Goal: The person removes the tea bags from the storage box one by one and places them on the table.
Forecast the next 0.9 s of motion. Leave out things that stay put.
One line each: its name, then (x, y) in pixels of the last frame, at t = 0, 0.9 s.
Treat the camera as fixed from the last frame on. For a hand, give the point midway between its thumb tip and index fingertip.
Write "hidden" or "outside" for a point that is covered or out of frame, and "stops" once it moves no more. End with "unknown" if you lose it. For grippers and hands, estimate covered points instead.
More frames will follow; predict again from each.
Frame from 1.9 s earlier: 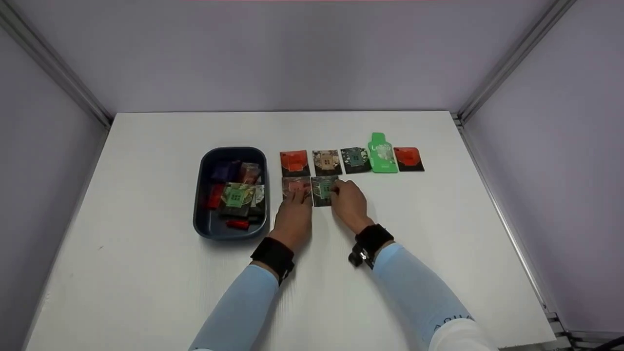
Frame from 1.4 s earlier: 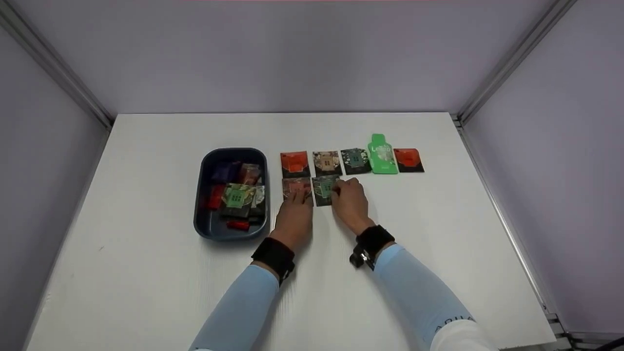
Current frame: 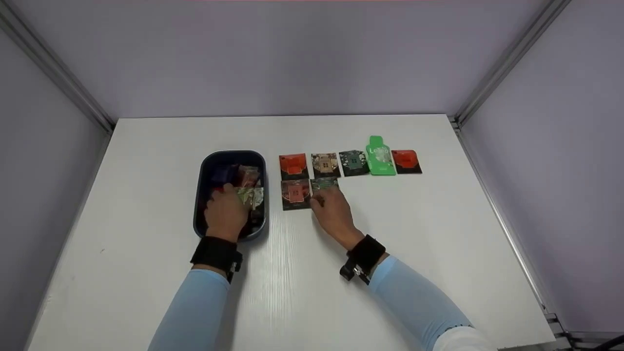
light green and black tea bag: (243, 197) (289, 190)
left hand: (235, 196) (274, 181)

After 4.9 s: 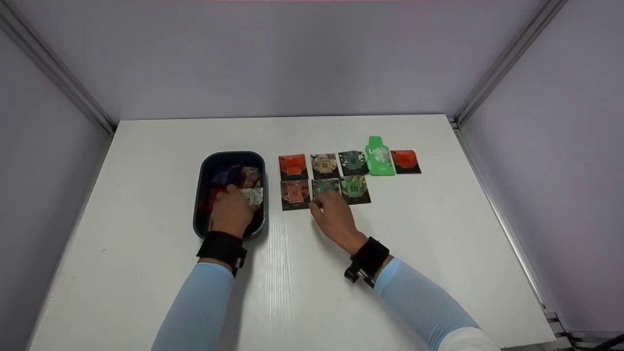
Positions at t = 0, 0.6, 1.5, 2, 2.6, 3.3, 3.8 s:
white and black tea bag: (252, 198) (244, 198) (298, 184) (315, 190) (379, 186) stops
left hand: (240, 199) (226, 201) (285, 193) (296, 199) (300, 215) stops
right hand: (309, 206) (309, 205) (310, 188) (321, 193) (384, 187) stops

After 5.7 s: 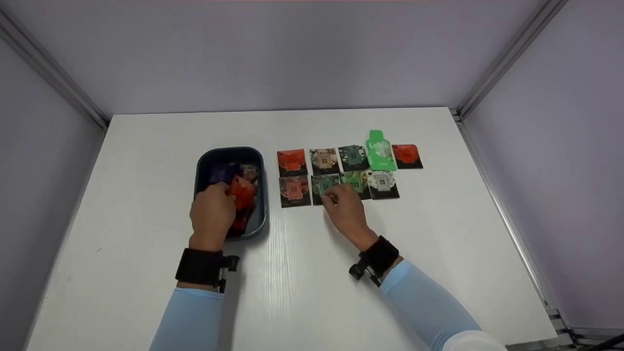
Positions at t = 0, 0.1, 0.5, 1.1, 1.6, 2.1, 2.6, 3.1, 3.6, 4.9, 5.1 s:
red and black tea bag: (241, 193) (244, 186) (281, 183) (314, 192) (348, 190) (411, 177) (411, 182) (408, 181) (407, 180) (410, 184) (410, 184)
shiny red sachet: (218, 199) (218, 199) (218, 199) (218, 199) (218, 199) (218, 199) (218, 199) (218, 199) (218, 199) (227, 194) (234, 196)
left hand: (229, 193) (233, 186) (269, 188) (301, 200) (307, 211) (303, 219) (301, 223) (300, 225) (299, 224) (221, 201) (227, 206)
right hand: (321, 198) (319, 197) (308, 191) (323, 188) (354, 190) (417, 177) (419, 181) (414, 184) (407, 178) (300, 199) (300, 201)

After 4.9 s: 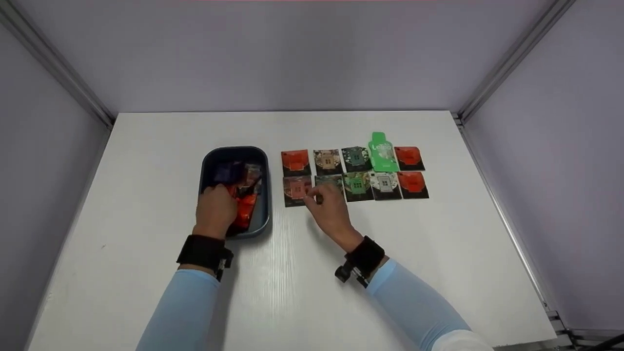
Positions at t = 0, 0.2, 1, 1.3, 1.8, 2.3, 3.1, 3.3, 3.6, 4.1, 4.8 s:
shiny red sachet: (232, 192) (239, 194) (240, 185) (278, 187) (302, 207) (300, 226) (292, 225) stops
left hand: (226, 199) (232, 204) (232, 188) (269, 194) (296, 213) (292, 238) (288, 235) (289, 235) (291, 223) (250, 198) (239, 205)
right hand: (305, 198) (305, 201) (303, 206) (298, 200) (307, 213) (307, 226) (297, 225) (298, 224) (301, 216) (308, 208) (309, 213)

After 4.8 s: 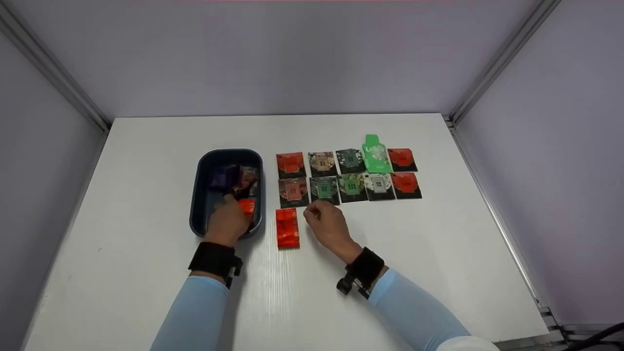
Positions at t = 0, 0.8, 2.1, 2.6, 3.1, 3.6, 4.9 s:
shiny red sachet: (246, 209) (262, 186) (312, 209) (309, 223) stops
left hand: (235, 206) (258, 187) (293, 224) (292, 233) (293, 233) (293, 231) (244, 184)
right hand: (304, 213) (299, 203) (318, 215) (316, 226) (316, 227) (318, 227) (309, 212)

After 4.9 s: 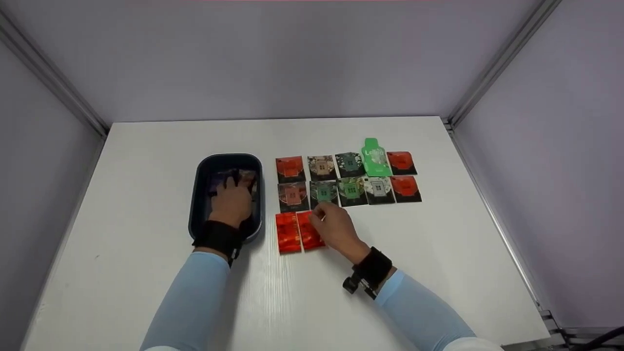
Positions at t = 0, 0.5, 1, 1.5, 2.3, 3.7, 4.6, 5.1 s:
dark purple sachet: (223, 180) (230, 158) (280, 188) (305, 203) (332, 228) (331, 239) stops
left hand: (243, 189) (229, 162) (268, 176) (295, 190) (315, 235) (277, 191) (233, 187) (230, 179)
right hand: (309, 217) (311, 214) (302, 199) (311, 203) (337, 221) (318, 203) (316, 209) (318, 210)

